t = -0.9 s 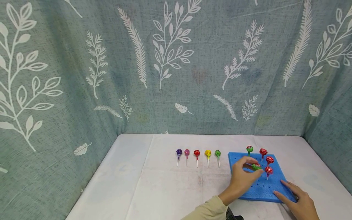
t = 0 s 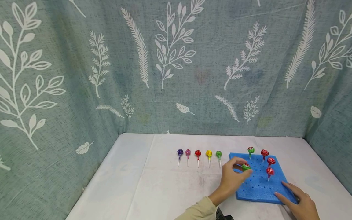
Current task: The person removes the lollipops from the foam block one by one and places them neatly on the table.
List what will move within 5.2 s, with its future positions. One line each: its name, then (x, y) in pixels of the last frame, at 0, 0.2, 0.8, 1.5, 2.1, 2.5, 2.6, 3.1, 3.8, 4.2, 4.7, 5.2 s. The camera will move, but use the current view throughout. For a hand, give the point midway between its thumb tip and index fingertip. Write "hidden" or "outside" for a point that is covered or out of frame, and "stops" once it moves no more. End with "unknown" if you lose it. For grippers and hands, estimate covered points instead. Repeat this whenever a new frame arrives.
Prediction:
green lollipop: (246, 167) (243, 167) (237, 168) (231, 167) (225, 167) (223, 168) (223, 168) (222, 170) stops
left hand: (243, 166) (240, 165) (234, 165) (228, 165) (221, 165) (220, 166) (220, 166) (219, 167) (217, 170) stops

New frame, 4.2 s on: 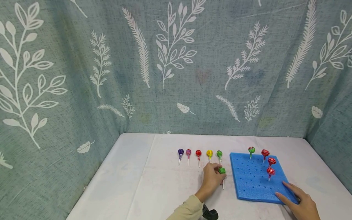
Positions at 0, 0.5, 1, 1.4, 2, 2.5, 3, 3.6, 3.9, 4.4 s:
left hand: (217, 171) (218, 171) (218, 171) (218, 171) (221, 166) (231, 165) (243, 164) (258, 165) (263, 166) (272, 173)

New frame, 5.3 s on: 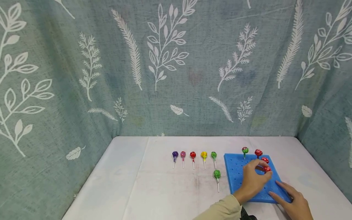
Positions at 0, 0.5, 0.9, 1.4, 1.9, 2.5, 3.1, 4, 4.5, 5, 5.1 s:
pink lollipop with red top: (267, 170) (264, 166) (259, 167) (249, 166) (239, 164) (231, 164) (224, 165) (216, 165) (212, 166) (209, 166) (208, 167)
left hand: (264, 167) (261, 164) (256, 164) (246, 164) (236, 162) (227, 162) (220, 162) (212, 162) (207, 163) (205, 165) (204, 165)

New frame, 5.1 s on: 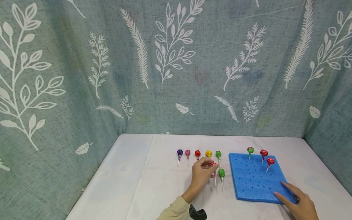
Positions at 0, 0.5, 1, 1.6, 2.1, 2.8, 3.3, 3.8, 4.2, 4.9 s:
pink lollipop with red top: (213, 166) (212, 166) (211, 168) (211, 172) stops
left hand: (209, 164) (208, 164) (207, 166) (206, 171) (207, 171) (206, 171) (205, 166) (214, 161) (223, 157) (237, 156)

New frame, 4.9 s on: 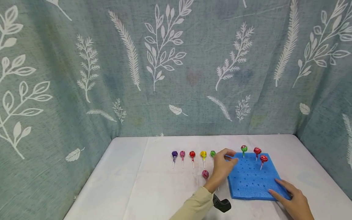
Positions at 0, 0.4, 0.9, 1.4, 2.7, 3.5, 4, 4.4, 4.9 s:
red lollipop: (264, 159) (264, 159) (264, 159) (264, 159) (249, 158) (234, 162) (223, 162) (216, 163) (209, 163)
left hand: (230, 156) (241, 155) (253, 156) (260, 158) (245, 157) (230, 161) (220, 161) (213, 161) (205, 163)

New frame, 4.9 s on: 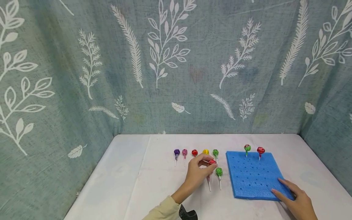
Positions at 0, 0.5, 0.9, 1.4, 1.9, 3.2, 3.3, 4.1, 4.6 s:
red lollipop: (212, 163) (204, 165) (200, 167) (196, 170) (195, 172) stops
left hand: (209, 162) (200, 164) (196, 165) (193, 169) (193, 171) (192, 171) (192, 170) (207, 160) (223, 154)

